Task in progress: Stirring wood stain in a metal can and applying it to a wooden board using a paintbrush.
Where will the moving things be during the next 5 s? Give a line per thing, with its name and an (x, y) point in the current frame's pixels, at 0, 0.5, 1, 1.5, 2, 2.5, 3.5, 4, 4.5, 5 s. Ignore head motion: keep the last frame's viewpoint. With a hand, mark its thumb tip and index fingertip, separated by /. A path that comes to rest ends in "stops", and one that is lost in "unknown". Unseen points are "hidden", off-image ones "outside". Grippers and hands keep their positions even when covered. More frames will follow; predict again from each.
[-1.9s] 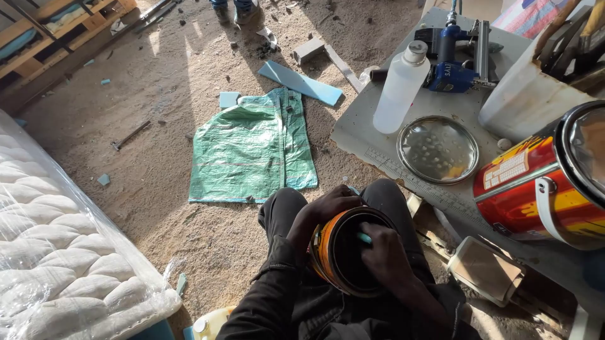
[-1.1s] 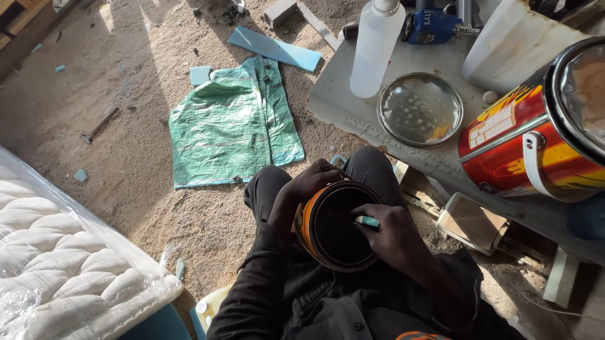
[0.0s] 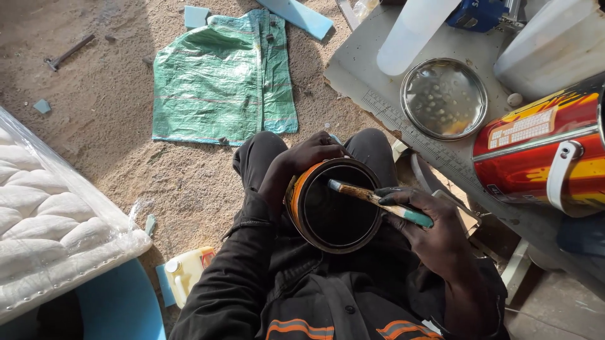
small orange metal can: (335, 205) (335, 204) (337, 205) (333, 205) (339, 206) (336, 206) (337, 204) (343, 199) stops
paintbrush with teal-tipped wooden handle: (376, 199) (376, 203) (384, 203) (397, 204) (387, 213) (402, 204) (364, 206) (344, 194) (325, 197) (333, 205)
left hand: (349, 154)/(342, 169) (348, 151)/(345, 165) (348, 150)/(349, 164) (347, 152)/(343, 168) (344, 156)/(353, 159) (351, 153)/(334, 166) (355, 148)/(338, 167) (362, 150)/(353, 164) (360, 153)/(364, 165) (361, 152)/(364, 164)
right hand: (385, 213)/(382, 198) (393, 226)/(382, 209) (393, 223)/(386, 203) (406, 215)/(415, 196) (396, 227)/(403, 205) (405, 198)/(423, 203) (357, 219)/(367, 202) (347, 201)/(347, 202) (330, 196)/(324, 203) (343, 198)/(334, 205)

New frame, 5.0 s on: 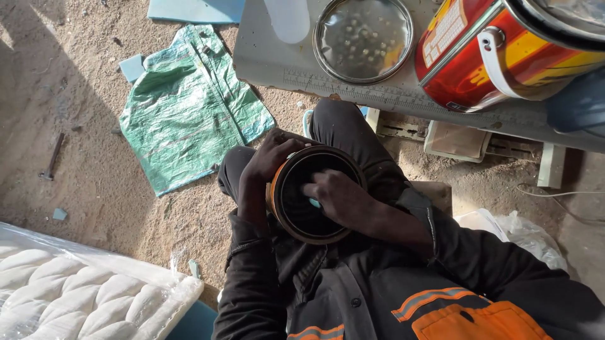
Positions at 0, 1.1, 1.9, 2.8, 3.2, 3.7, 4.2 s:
right hand: (320, 189)/(314, 200) (321, 206)/(317, 206) (327, 215)/(323, 215) (319, 203)/(317, 198) (314, 208)/(304, 200) (312, 209)/(313, 212) (318, 205)/(319, 206)

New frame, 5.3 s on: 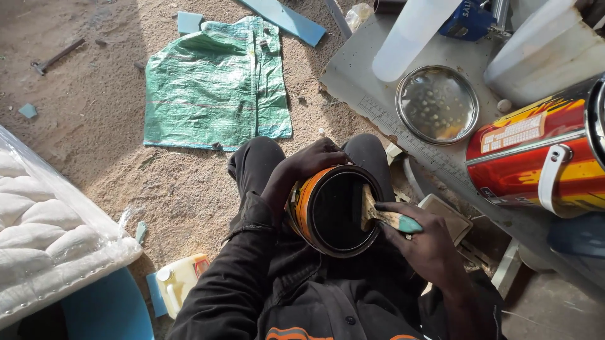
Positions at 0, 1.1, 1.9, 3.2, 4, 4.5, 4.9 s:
small orange metal can: (335, 211) (341, 217) (321, 174) outside outside outside outside
paintbrush with teal-tipped wooden handle: (384, 215) (324, 207) (353, 181) hidden outside outside outside
left hand: (348, 158)/(351, 173) (365, 168)/(348, 181) (304, 136)/(318, 144) outside outside outside outside
right hand: (378, 227)/(377, 205) (331, 203)/(329, 196) (339, 187)/(332, 177) unknown

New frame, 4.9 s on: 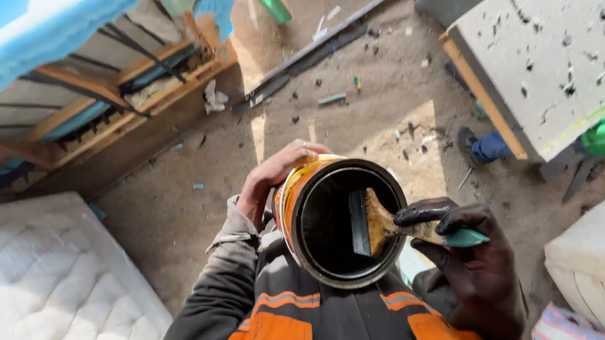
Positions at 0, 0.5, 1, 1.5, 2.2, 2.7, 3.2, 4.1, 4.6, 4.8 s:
small orange metal can: (340, 222) (369, 61) outside outside outside outside outside outside outside outside
paintbrush with teal-tipped wooden handle: (406, 228) outside outside outside outside outside outside outside outside outside
left hand: (312, 151)/(329, 157) outside/(362, 10) outside outside outside outside outside outside outside outside
right hand: (416, 245)/(444, 232) outside outside outside outside outside outside outside outside outside

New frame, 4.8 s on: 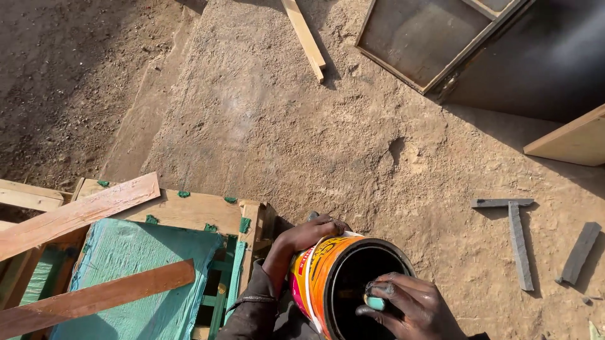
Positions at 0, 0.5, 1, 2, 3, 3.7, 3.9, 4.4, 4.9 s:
small orange metal can: (352, 288) (322, 105) outside outside outside outside outside outside outside
paintbrush with teal-tipped wooden handle: (372, 301) (323, 63) outside outside outside outside outside stops
left hand: (340, 224)/(344, 226) (303, 64)/(308, 80) outside outside outside outside outside outside outside
right hand: (361, 313)/(372, 290) (318, 69)/(319, 58) outside outside outside outside outside outside outside

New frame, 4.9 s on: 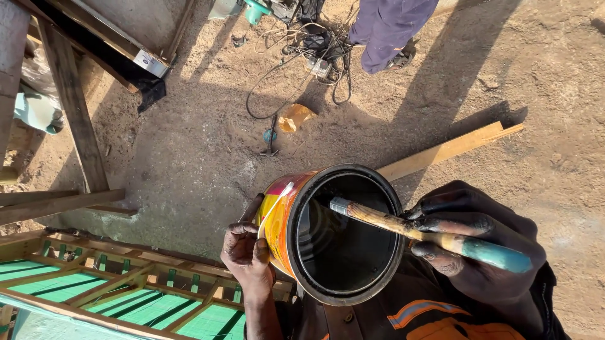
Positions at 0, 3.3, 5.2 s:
small orange metal can: (333, 234) (387, 216) (389, 223)
paintbrush with teal-tipped wooden handle: (416, 232) (428, 186) (423, 208)
left hand: (263, 238)/(258, 230) (335, 240)/(329, 203) (338, 238)/(340, 203)
right hand: (417, 246)/(425, 230) (435, 191)/(431, 180) (426, 210)/(423, 199)

